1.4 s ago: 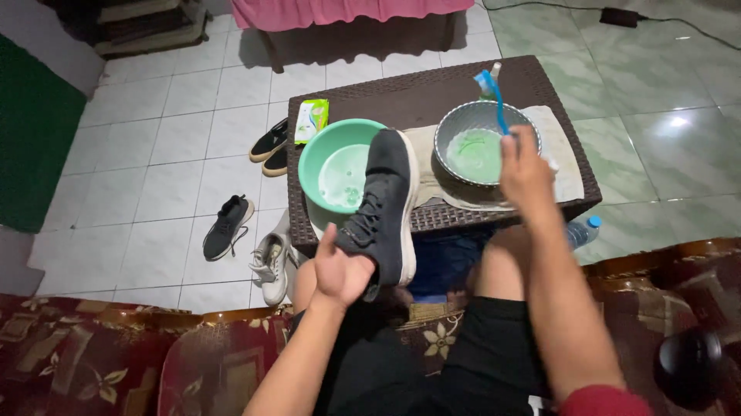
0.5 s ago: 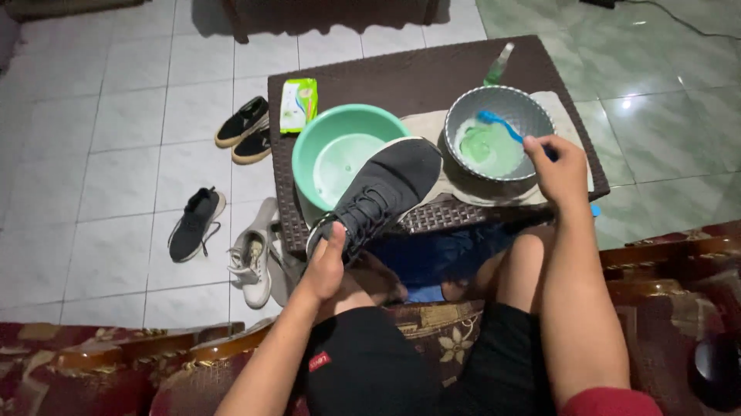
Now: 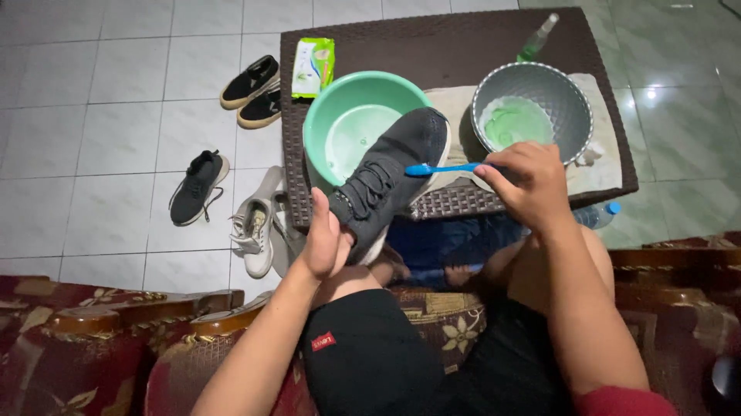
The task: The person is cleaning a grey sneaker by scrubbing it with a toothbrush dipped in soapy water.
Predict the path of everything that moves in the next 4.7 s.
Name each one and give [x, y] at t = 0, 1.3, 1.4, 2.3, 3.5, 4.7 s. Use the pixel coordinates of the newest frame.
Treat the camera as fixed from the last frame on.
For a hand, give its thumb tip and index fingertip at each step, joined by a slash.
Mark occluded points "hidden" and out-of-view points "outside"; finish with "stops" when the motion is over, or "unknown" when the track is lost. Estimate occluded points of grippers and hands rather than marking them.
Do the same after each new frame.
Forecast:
grey sneaker with white sole: [388, 179] [380, 166] [381, 167] [390, 182] [387, 187] [391, 194]
blue toothbrush: [459, 169] [451, 166] [467, 145] [555, 99] [494, 150] [463, 150]
left hand: [314, 185]/[374, 177] [332, 203]/[352, 186] [332, 199]/[358, 179] [315, 197]/[374, 188] [345, 197]/[386, 188] [306, 194]/[380, 181]
right hand: [475, 166]/[485, 165] [466, 168]/[472, 166] [484, 149]/[488, 154] [574, 114]/[568, 117] [505, 148]/[520, 145] [473, 150]/[491, 155]

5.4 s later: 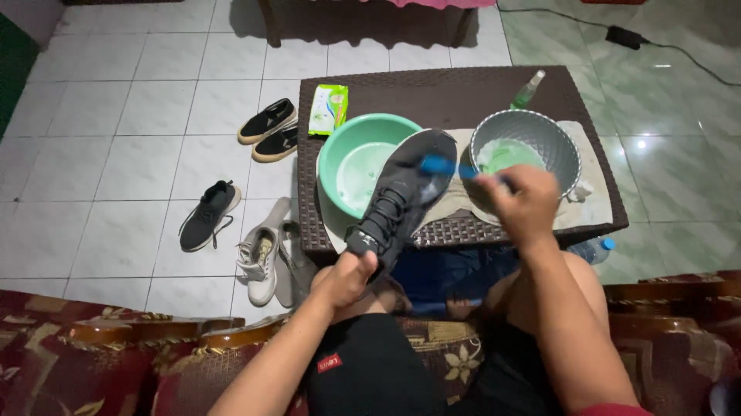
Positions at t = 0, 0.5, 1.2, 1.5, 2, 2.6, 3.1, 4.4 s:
grey sneaker with white sole: [401, 200] [394, 201] [396, 197] [386, 193] [384, 203] [391, 202] [375, 208] [362, 200]
blue toothbrush: [465, 172] [456, 181] [444, 191] [544, 141] [523, 170] [524, 179] [515, 160] [444, 168]
left hand: [373, 243]/[384, 236] [387, 259]/[389, 229] [392, 260]/[391, 234] [380, 248]/[377, 242] [382, 251]/[373, 254] [387, 245]/[371, 260] [394, 257]/[369, 265] [405, 263]/[376, 252]
right hand: [474, 176]/[492, 182] [464, 186]/[483, 186] [457, 197]/[462, 198] [552, 149]/[554, 158] [532, 176]/[530, 172] [539, 180]/[540, 179] [521, 163]/[521, 169] [457, 182]/[458, 181]

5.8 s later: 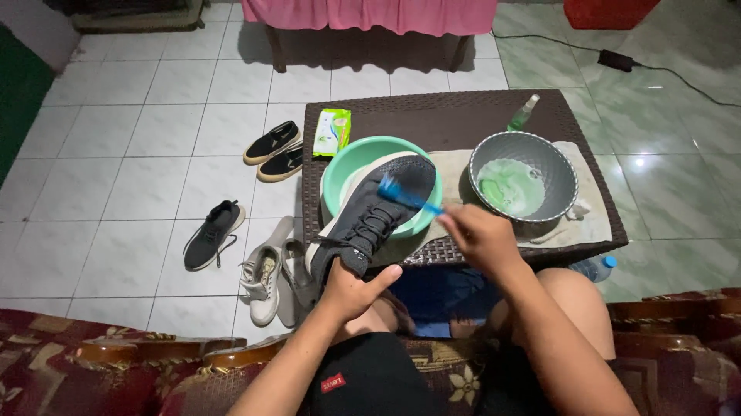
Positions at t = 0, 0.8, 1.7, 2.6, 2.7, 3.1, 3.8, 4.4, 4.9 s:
grey sneaker with white sole: [373, 215] [370, 218] [373, 210] [369, 218] [379, 221] [389, 227] [385, 228] [380, 226] [374, 226]
blue toothbrush: [425, 206] [433, 199] [425, 214] [445, 213] [454, 195] [551, 157] [516, 196] [531, 184] [466, 200]
left hand: [404, 264]/[385, 239] [402, 264]/[382, 240] [355, 228]/[368, 227] [353, 235]/[366, 243] [367, 237]/[380, 248] [367, 242]/[380, 239] [384, 249]/[376, 243] [380, 244]/[374, 247] [380, 244]/[371, 253]
right hand: [437, 217]/[439, 212] [445, 214]/[447, 209] [437, 228]/[437, 219] [465, 228]/[465, 221] [469, 214]/[470, 207] [560, 177]/[553, 176] [520, 202]/[522, 200] [544, 197]/[543, 190] [476, 199]/[482, 196]

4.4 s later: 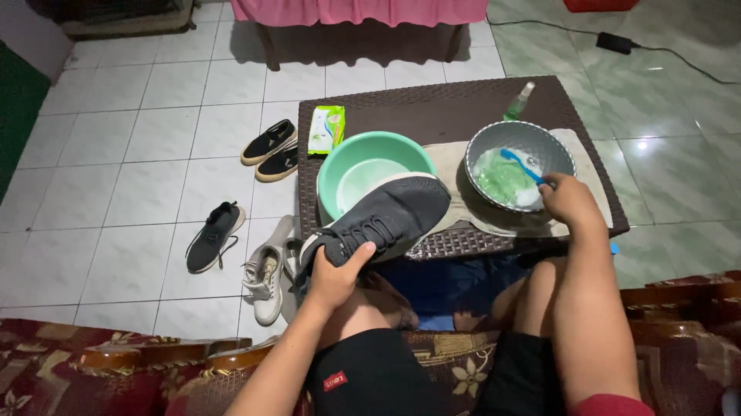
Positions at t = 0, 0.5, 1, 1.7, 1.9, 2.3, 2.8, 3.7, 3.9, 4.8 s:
grey sneaker with white sole: [377, 222] [372, 222] [364, 222] [365, 229] [364, 231] [353, 215] [361, 217] [365, 204] [360, 203] [365, 219]
blue toothbrush: [531, 173] [464, 193] [448, 192] [431, 207] [429, 215] [429, 207] [427, 198] [433, 191] [404, 226] [406, 220]
left hand: [379, 240]/[373, 243] [379, 240]/[370, 249] [379, 241]/[368, 251] [379, 251]/[361, 278] [379, 252]/[359, 279] [367, 232]/[349, 265] [374, 234]/[367, 242] [349, 227]/[341, 214] [345, 226]/[339, 213] [386, 242]/[361, 254]
right hand: [544, 186]/[543, 179] [475, 191]/[481, 188] [459, 195]/[468, 192] [440, 208]/[446, 206] [439, 214]/[444, 214] [440, 211]/[443, 218] [437, 209]/[440, 220] [444, 206]/[444, 209] [417, 235]/[418, 240] [423, 230]/[425, 242]

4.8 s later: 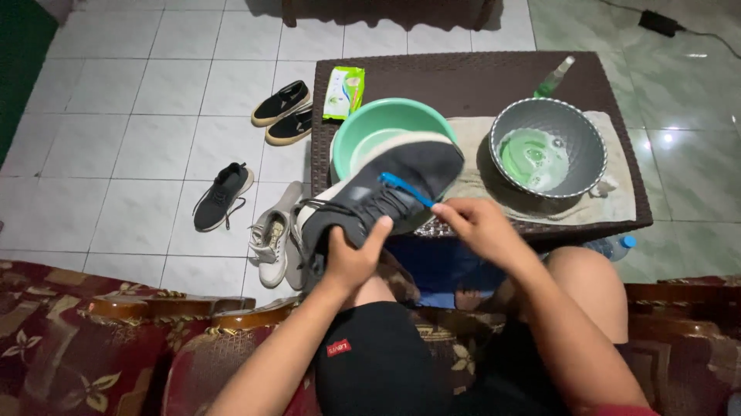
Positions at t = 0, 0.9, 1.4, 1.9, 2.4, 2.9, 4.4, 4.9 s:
grey sneaker with white sole: [380, 194] [385, 177] [392, 192] [390, 197] [387, 196] [381, 192] [388, 196] [389, 189]
blue toothbrush: [421, 199] [469, 165] [475, 163] [445, 186] [448, 167] [425, 202] [432, 198] [453, 180]
left hand: [400, 220]/[373, 230] [356, 193]/[357, 180] [370, 190]/[367, 185] [367, 181]/[342, 204] [361, 190]/[365, 199] [355, 186]/[345, 201] [363, 190]/[358, 201] [367, 195]/[366, 189]
right hand: [439, 210]/[439, 223] [477, 181]/[477, 190] [485, 174]/[487, 182] [458, 195]/[461, 198] [455, 181]/[456, 198] [434, 211]/[442, 223] [442, 208]/[450, 218] [462, 191]/[469, 207]

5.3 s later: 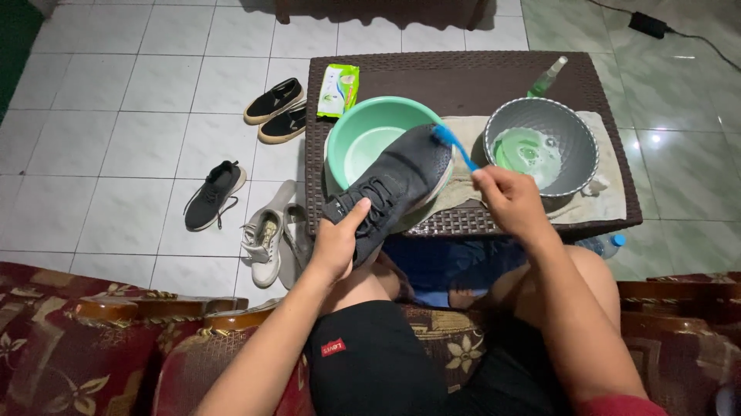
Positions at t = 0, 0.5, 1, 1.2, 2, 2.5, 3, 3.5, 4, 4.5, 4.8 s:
grey sneaker with white sole: [390, 188] [383, 182] [356, 191] [359, 190] [370, 180] [369, 183] [371, 194] [383, 210] [386, 200] [390, 195] [399, 192]
blue toothbrush: [467, 158] [464, 171] [423, 183] [438, 170] [540, 146] [559, 138] [485, 159] [470, 176] [484, 174] [498, 166] [495, 165]
left hand: [368, 199]/[366, 191] [377, 198]/[376, 201] [422, 234]/[393, 233] [430, 241]/[395, 244] [412, 222]/[388, 217] [406, 231]/[388, 203] [411, 233]/[386, 233] [409, 250]/[387, 254] [396, 227]/[388, 229] [385, 218]/[389, 213] [383, 216]/[390, 207]
right hand: [475, 174]/[474, 191] [468, 181]/[472, 198] [429, 199]/[430, 214] [442, 190]/[439, 206] [552, 156]/[552, 154] [576, 154]/[570, 147] [502, 162]/[501, 163] [480, 178]/[485, 181] [494, 172]/[507, 173] [507, 169]/[511, 173] [505, 167]/[507, 171]

